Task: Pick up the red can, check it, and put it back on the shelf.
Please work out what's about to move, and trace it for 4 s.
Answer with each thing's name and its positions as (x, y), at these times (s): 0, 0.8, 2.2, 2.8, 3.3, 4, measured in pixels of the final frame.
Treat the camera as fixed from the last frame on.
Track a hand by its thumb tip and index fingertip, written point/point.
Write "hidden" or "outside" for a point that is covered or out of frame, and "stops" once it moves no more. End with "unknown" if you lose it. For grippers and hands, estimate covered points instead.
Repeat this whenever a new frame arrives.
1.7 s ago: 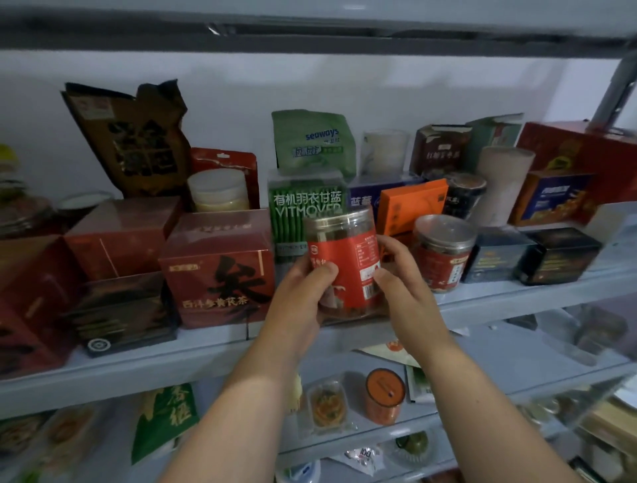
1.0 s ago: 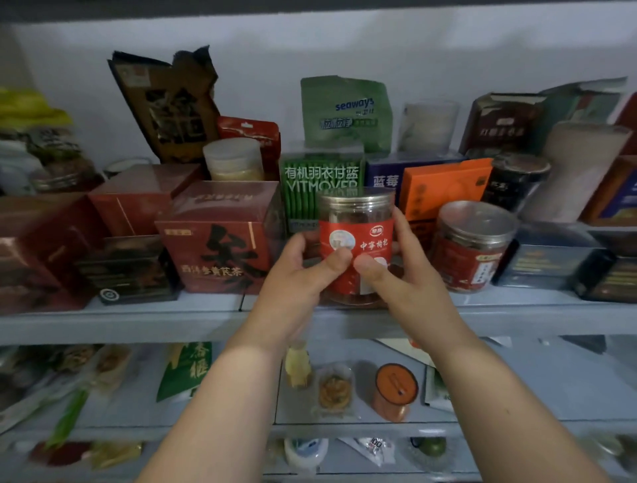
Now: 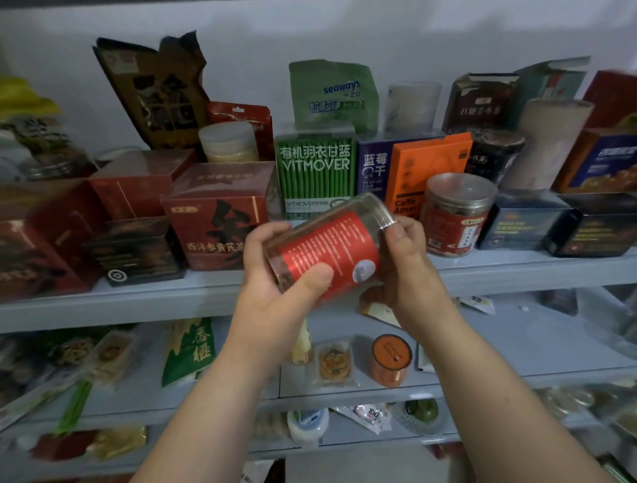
tall red-labelled can: (328, 251) (292, 279) (286, 296) (317, 302) (310, 300) (308, 303)
pinkish-red screw lid: (378, 221) (352, 267) (401, 277) (376, 299) (364, 293) (360, 289)
left hand: (328, 274)/(292, 224) (249, 267)/(253, 237) (223, 280)/(285, 285) (249, 276)/(280, 266) (249, 277)/(269, 267) (246, 266)/(277, 277)
right hand: (383, 227)/(373, 229) (352, 280)/(338, 224) (442, 243)/(381, 222) (383, 284)/(363, 247) (358, 279)/(337, 248) (347, 303)/(328, 243)

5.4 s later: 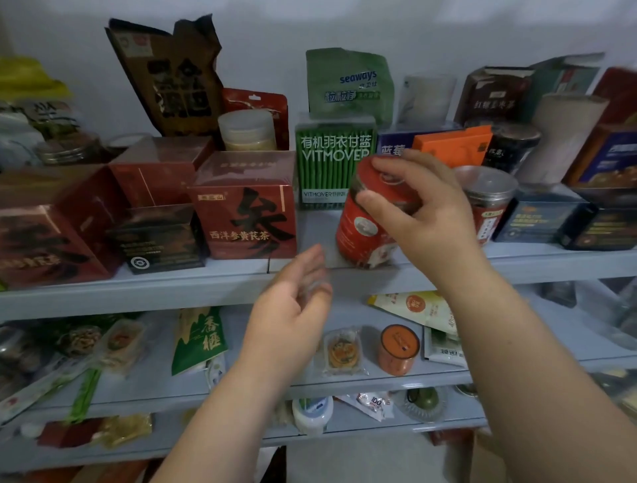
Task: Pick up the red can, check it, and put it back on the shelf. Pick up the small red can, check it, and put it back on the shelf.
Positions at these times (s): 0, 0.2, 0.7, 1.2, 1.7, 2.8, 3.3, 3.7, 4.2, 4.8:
tall red-labelled can: (372, 217) (350, 214) (358, 208) stops
pinkish-red screw lid: (387, 179) (353, 172) stops
small red-labelled can: (485, 204) (485, 204) (485, 204) (481, 202) (483, 212) (486, 215) (514, 222) (508, 229) (495, 245) (505, 270)
clear plastic lid: (486, 182) (486, 182) (486, 182) (482, 181) (482, 180) (487, 182) (506, 184) (494, 186) (518, 219) (550, 261)
left hand: (322, 281)/(322, 244) (336, 301)/(326, 249) (408, 315)/(406, 252) (509, 230)/(443, 194) (481, 218)/(453, 191) (511, 219)/(480, 194) (538, 238)/(452, 203) (485, 236)/(449, 208) (475, 225)/(456, 219) (495, 302)/(479, 222)
right hand: (365, 193)/(374, 163) (346, 195)/(357, 157) (452, 255)/(472, 203) (537, 226)/(545, 198) (488, 258)/(493, 210) (476, 253)/(512, 186) (486, 266)/(536, 189) (501, 250)/(507, 207) (509, 221)/(504, 217) (540, 237)/(471, 253)

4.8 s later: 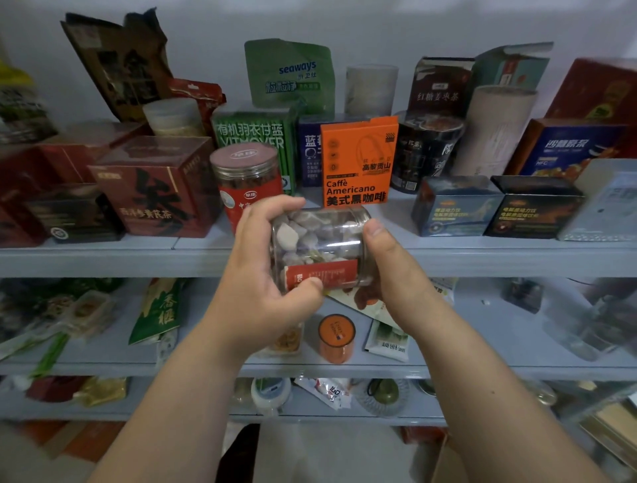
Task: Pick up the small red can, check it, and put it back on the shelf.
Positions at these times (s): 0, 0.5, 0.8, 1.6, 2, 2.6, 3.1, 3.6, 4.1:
small red-labelled can: (320, 251) (306, 258) (310, 258) (302, 262) (301, 263) (299, 259) (311, 252) (338, 207) (328, 203)
clear plastic lid: (365, 245) (349, 255) (354, 246) (362, 235) (336, 258) (333, 255) (345, 244) (355, 182) (327, 179)
left hand: (316, 281)/(308, 205) (285, 261)/(285, 214) (268, 230)/(298, 244) (241, 245)/(292, 251) (251, 235)/(271, 226) (252, 234)/(266, 223) (270, 234)/(277, 217) (259, 217)/(233, 169) (290, 220)/(282, 173)
right hand: (366, 222)/(332, 238) (350, 250)/(336, 215) (363, 287)/(352, 208) (356, 276)/(344, 193) (342, 293)/(326, 221) (346, 264)/(337, 197) (338, 243)/(341, 196) (325, 193)/(343, 171) (334, 225)/(347, 156)

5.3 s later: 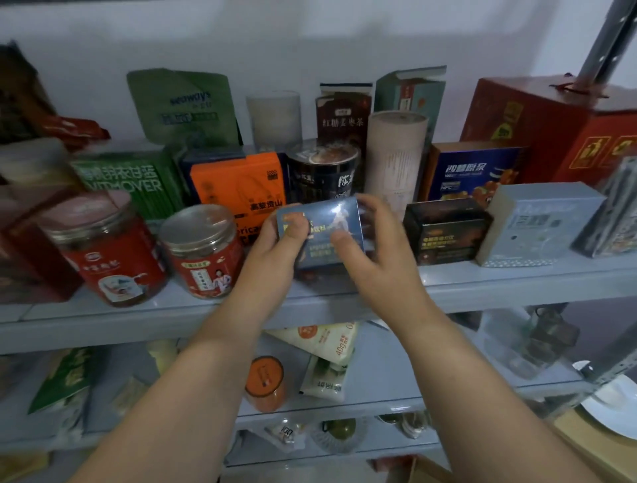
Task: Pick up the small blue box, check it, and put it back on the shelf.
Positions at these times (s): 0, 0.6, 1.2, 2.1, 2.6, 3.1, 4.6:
small blue box: (320, 232) (331, 238) (329, 227) (330, 236) (330, 231) (329, 226) (320, 254)
left hand: (309, 209)/(310, 207) (306, 259)/(318, 211) (288, 211)/(308, 220) (321, 277)/(319, 201) (295, 248)/(309, 201) (298, 223)/(300, 220) (295, 283)/(299, 218)
right hand: (336, 231)/(348, 200) (344, 255)/(347, 219) (368, 213)/(353, 218) (353, 252)/(350, 206) (357, 242)/(363, 193) (350, 246)/(368, 191) (327, 283)/(338, 215)

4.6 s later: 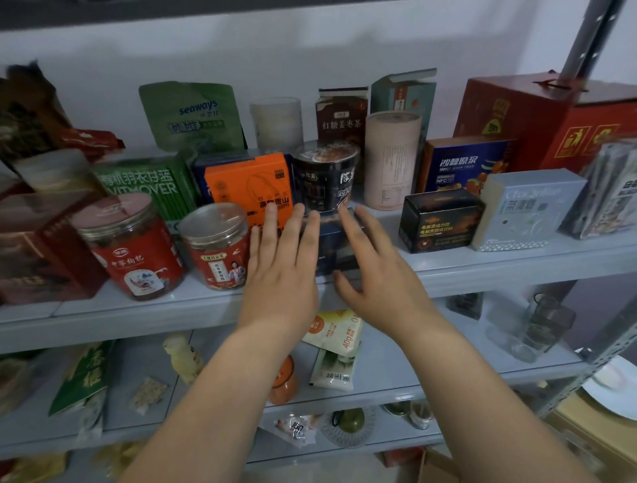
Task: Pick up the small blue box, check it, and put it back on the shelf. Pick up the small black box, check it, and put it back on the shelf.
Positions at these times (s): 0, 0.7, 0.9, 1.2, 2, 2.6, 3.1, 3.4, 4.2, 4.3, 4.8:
small black box: (441, 220) (456, 218) (459, 222) (461, 283) (288, 461) (279, 419) (306, 362) (352, 338) (358, 350) (361, 352) (414, 320)
left hand: (305, 273)/(307, 212) (438, 229)/(436, 204) (438, 221)/(441, 204) (441, 267)/(445, 242) (237, 478)/(237, 417) (242, 433)/(231, 403) (271, 369)/(335, 362) (313, 359)/(339, 339) (329, 354)/(327, 333) (339, 352)/(332, 333) (371, 330)/(385, 304)
right hand: (335, 272)/(343, 208) (454, 282)/(463, 235) (462, 281)/(471, 240) (468, 287)/(481, 238) outside/(337, 422) (303, 397)/(284, 377) (344, 348)/(331, 355) (386, 342)/(369, 301) (405, 355)/(393, 323) (402, 356)/(389, 319) (419, 347)/(417, 282)

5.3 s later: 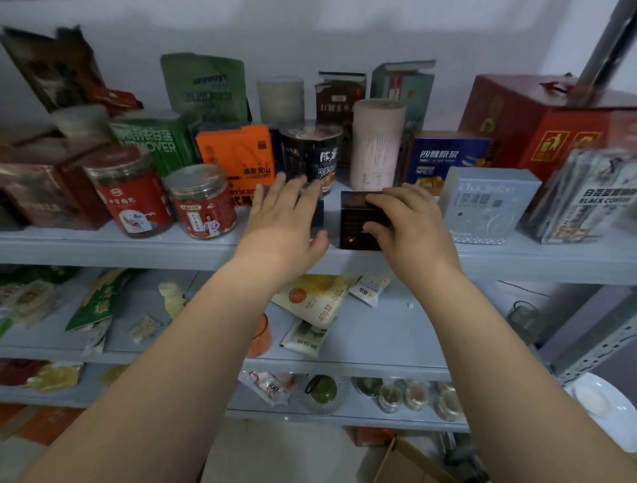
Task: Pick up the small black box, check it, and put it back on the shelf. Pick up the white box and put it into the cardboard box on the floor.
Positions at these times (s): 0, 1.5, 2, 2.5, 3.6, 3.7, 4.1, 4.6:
small black box: (364, 220) (385, 214) (374, 213) stops
bluish-white ChaQinRan box: (486, 205) (486, 205) (486, 205) (490, 211) (301, 314) (290, 321) (266, 303) (278, 306)
left hand: (323, 224)/(313, 172) (376, 216)/(373, 181) (457, 212)/(450, 150) (476, 208)/(474, 185) (297, 341)/(284, 286) (283, 350)/(276, 290) (231, 323)/(239, 296) (233, 309)/(248, 291)
right hand: (370, 226)/(373, 197) (413, 246)/(417, 210) (503, 242)/(525, 207) (512, 229)/(524, 187) (300, 316)/(317, 281) (277, 338)/(300, 286) (280, 300)/(291, 277) (308, 284)/(301, 278)

